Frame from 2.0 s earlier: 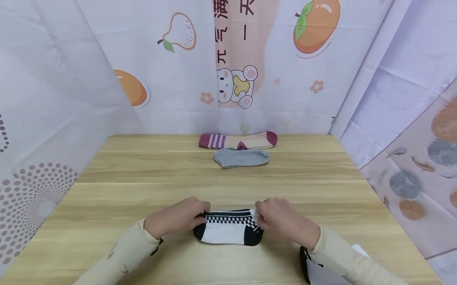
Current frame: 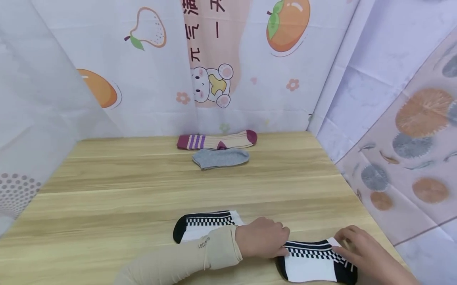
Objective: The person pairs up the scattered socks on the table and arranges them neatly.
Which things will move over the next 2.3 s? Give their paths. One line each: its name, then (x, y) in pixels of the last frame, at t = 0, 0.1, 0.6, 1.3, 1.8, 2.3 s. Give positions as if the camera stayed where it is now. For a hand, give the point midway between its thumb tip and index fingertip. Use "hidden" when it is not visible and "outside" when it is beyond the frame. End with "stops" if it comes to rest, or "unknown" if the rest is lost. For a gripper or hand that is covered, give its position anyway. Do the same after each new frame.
black and white checkered sock: (316, 262) (315, 262) (305, 251) (239, 236) (190, 233) (196, 229)
left hand: (282, 250) (280, 250) (271, 239) (213, 227) (177, 226) (182, 220)
right hand: (335, 248) (337, 250) (335, 241) (281, 220) (242, 216) (238, 216)

